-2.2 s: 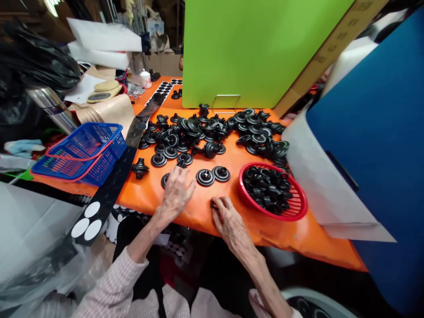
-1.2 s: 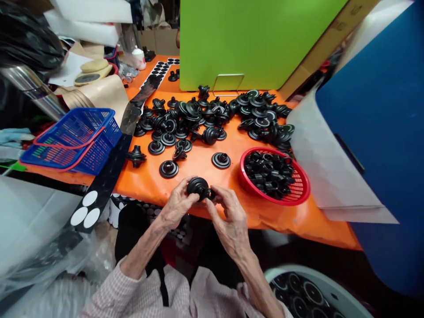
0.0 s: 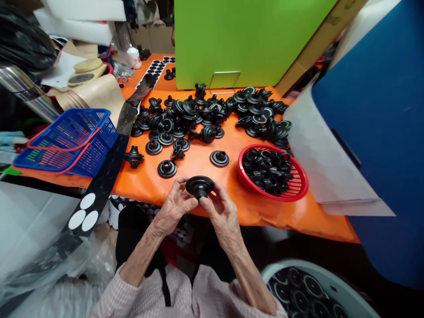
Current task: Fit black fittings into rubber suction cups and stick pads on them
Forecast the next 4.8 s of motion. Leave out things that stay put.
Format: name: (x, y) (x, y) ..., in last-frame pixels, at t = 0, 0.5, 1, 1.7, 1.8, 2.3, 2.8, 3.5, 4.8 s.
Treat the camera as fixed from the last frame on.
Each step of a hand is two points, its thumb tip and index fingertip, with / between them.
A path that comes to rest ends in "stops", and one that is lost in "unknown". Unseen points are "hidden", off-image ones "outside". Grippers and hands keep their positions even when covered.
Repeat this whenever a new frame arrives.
black suction cup: (199, 186) (192, 178) (184, 152) stops
black suction cup: (219, 158) (219, 158) (223, 160) (198, 178) (193, 180) (199, 185) (200, 186) (192, 184) (187, 185)
small black ring fitting: hidden hidden hidden (217, 189) (214, 190) (207, 189) (202, 195) (195, 191) (194, 189)
left hand: (198, 198)/(193, 181) (197, 184)/(194, 174) (226, 162)/(225, 154) (194, 178)/(191, 172) (192, 182)/(192, 176) (203, 186)/(201, 178) (204, 193)/(201, 181) (192, 193)/(190, 182) (188, 180)/(194, 179)
right hand: (200, 196)/(204, 182) (204, 190)/(209, 174) (264, 163)/(261, 157) (216, 193)/(210, 187) (217, 193)/(212, 187) (206, 194)/(203, 180) (205, 192)/(203, 185) (192, 194)/(197, 181) (193, 195)/(191, 181)

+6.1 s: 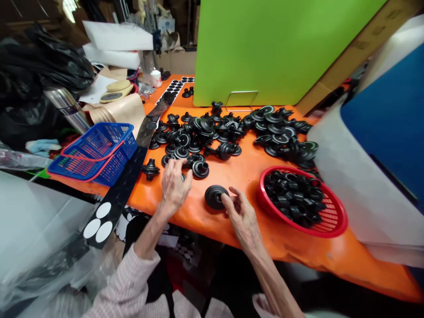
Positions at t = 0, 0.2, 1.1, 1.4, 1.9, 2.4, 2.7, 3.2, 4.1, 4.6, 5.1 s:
black suction cup: (216, 197) (224, 191) stops
black suction cup: (189, 162) (191, 169) (197, 208) (202, 210) (207, 210) (206, 207) (200, 195) (205, 179) (220, 205) stops
black suction cup: (150, 169) (150, 169) (150, 169) (150, 169) (150, 169) (150, 169) (150, 169) (157, 172) (181, 209) (184, 205) (190, 210)
small black ring fitting: hidden hidden (230, 213) (228, 213) (215, 216) hidden hidden hidden hidden hidden hidden
left hand: (192, 174)/(188, 163) (185, 159)/(185, 157) (198, 202)/(198, 205) (205, 206)/(204, 206) (209, 209)/(210, 205) (212, 218)/(210, 207) (169, 182)/(164, 174) (167, 178)/(157, 160) (180, 194)/(182, 203) (177, 195)/(181, 202) (188, 202)/(191, 203)
right hand: (221, 194)/(221, 190) (237, 190)/(235, 184) (227, 218)/(224, 203) (229, 218)/(225, 209) (217, 223)/(213, 208) (211, 217)/(212, 210) (202, 196)/(204, 194) (200, 192)/(198, 183) (232, 200)/(237, 193) (309, 191)/(300, 188) (244, 224)/(241, 212)

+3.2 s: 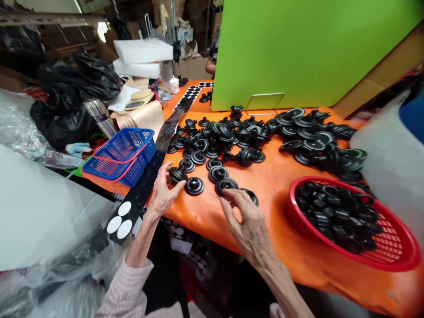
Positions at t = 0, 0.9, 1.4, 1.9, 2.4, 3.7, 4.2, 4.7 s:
black suction cup: (227, 186) (242, 215) (244, 215) (244, 215) (244, 215) (244, 215) (241, 220) (221, 226)
black suction cup: (176, 176) (200, 216) (203, 212) (209, 218) (223, 222) (197, 197) (194, 198) (194, 198)
small black ring fitting: hidden hidden hidden (266, 235) (237, 232) hidden hidden hidden
left hand: (186, 183)/(176, 164) (199, 200)/(201, 210) (195, 200)/(200, 208) (208, 209)/(210, 211) (225, 223)/(229, 219) (214, 198)/(207, 187) (249, 228)/(240, 208) (224, 227)/(216, 208)
right hand: (221, 199)/(218, 190) (258, 212)/(262, 204) (360, 211)/(345, 205) (270, 240)/(266, 226) (233, 239)/(233, 223) (324, 225)/(320, 218) (322, 220)/(322, 213) (253, 234)/(246, 221)

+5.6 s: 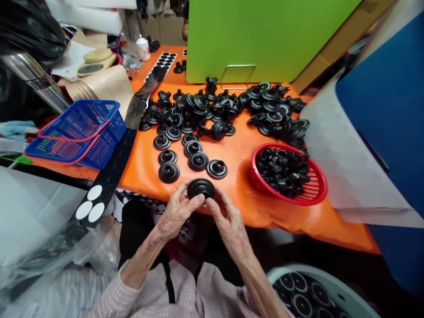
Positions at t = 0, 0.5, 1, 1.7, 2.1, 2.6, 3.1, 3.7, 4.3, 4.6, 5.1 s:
black suction cup: (201, 190) (194, 176) (184, 161) stops
black suction cup: (162, 141) (162, 141) (165, 150) (171, 164) (158, 163) (190, 189) (193, 190) (154, 145) (144, 129) stops
black suction cup: (174, 133) (174, 133) (174, 133) (174, 133) (174, 133) (174, 133) (174, 133) (174, 133) (174, 133) (172, 130) (182, 182)
small black ring fitting: hidden hidden hidden (241, 180) (217, 189) (203, 194) hidden hidden hidden hidden hidden
left hand: (203, 194)/(199, 180) (172, 155)/(170, 151) unknown
right hand: (207, 199)/(208, 186) (197, 180)/(196, 179) (280, 166)/(273, 163) (247, 183)/(244, 173) (219, 194)/(216, 185) (201, 199)/(199, 186) (203, 199)/(206, 184) (198, 185)/(198, 179) (284, 152)/(282, 150) (278, 151)/(276, 152) (241, 176)/(235, 179)

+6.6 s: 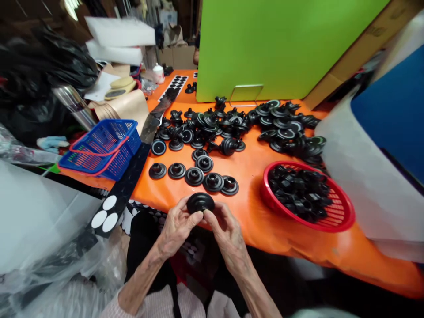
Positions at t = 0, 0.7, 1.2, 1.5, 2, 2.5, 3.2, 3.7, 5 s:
black suction cup: (200, 204) (175, 184) stops
black suction cup: hidden hidden (182, 137) (199, 205) (206, 207) (208, 207) (206, 194) (207, 198) (234, 171)
small black ring fitting: hidden hidden hidden (249, 203) (227, 213) hidden hidden hidden hidden
left hand: (204, 211)/(203, 198) (181, 140)/(174, 141) (181, 130)/(181, 133) (201, 191)/(203, 193) (208, 206)/(207, 198) (217, 213)/(213, 198) (211, 209)/(209, 191) (211, 211)/(211, 193) (196, 193)/(205, 200)
right hand: (204, 208)/(203, 204) (223, 212)/(216, 204) (316, 175)/(316, 175) (259, 203)/(254, 200) (227, 218)/(225, 207) (218, 222)/(215, 203) (211, 205)/(210, 200) (211, 204)/(208, 196) (270, 198)/(264, 190)

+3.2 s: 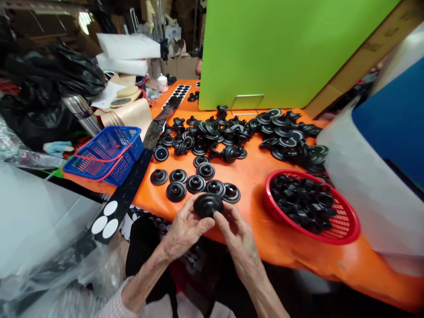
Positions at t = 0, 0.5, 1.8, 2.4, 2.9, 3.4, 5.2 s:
black suction cup: (160, 154) (160, 154) (160, 154) (160, 154) (160, 154) (160, 154) (200, 209)
black suction cup: (208, 205) (209, 210) (236, 182) stops
black suction cup: hidden hidden (204, 218) (213, 222) (215, 222) (216, 222) (225, 176)
small black ring fitting: hidden hidden (279, 209) (240, 223) (229, 227) hidden hidden
left hand: (214, 222)/(211, 203) (213, 224)/(213, 205) (198, 204)/(207, 212) (210, 220)/(210, 215) (224, 234)/(212, 209) (220, 227)/(213, 210) (200, 225)/(201, 206)
right hand: (213, 218)/(212, 211) (213, 216)/(211, 208) (274, 212)/(267, 203) (240, 226)/(237, 218) (227, 233)/(226, 219) (227, 232)/(228, 214) unknown

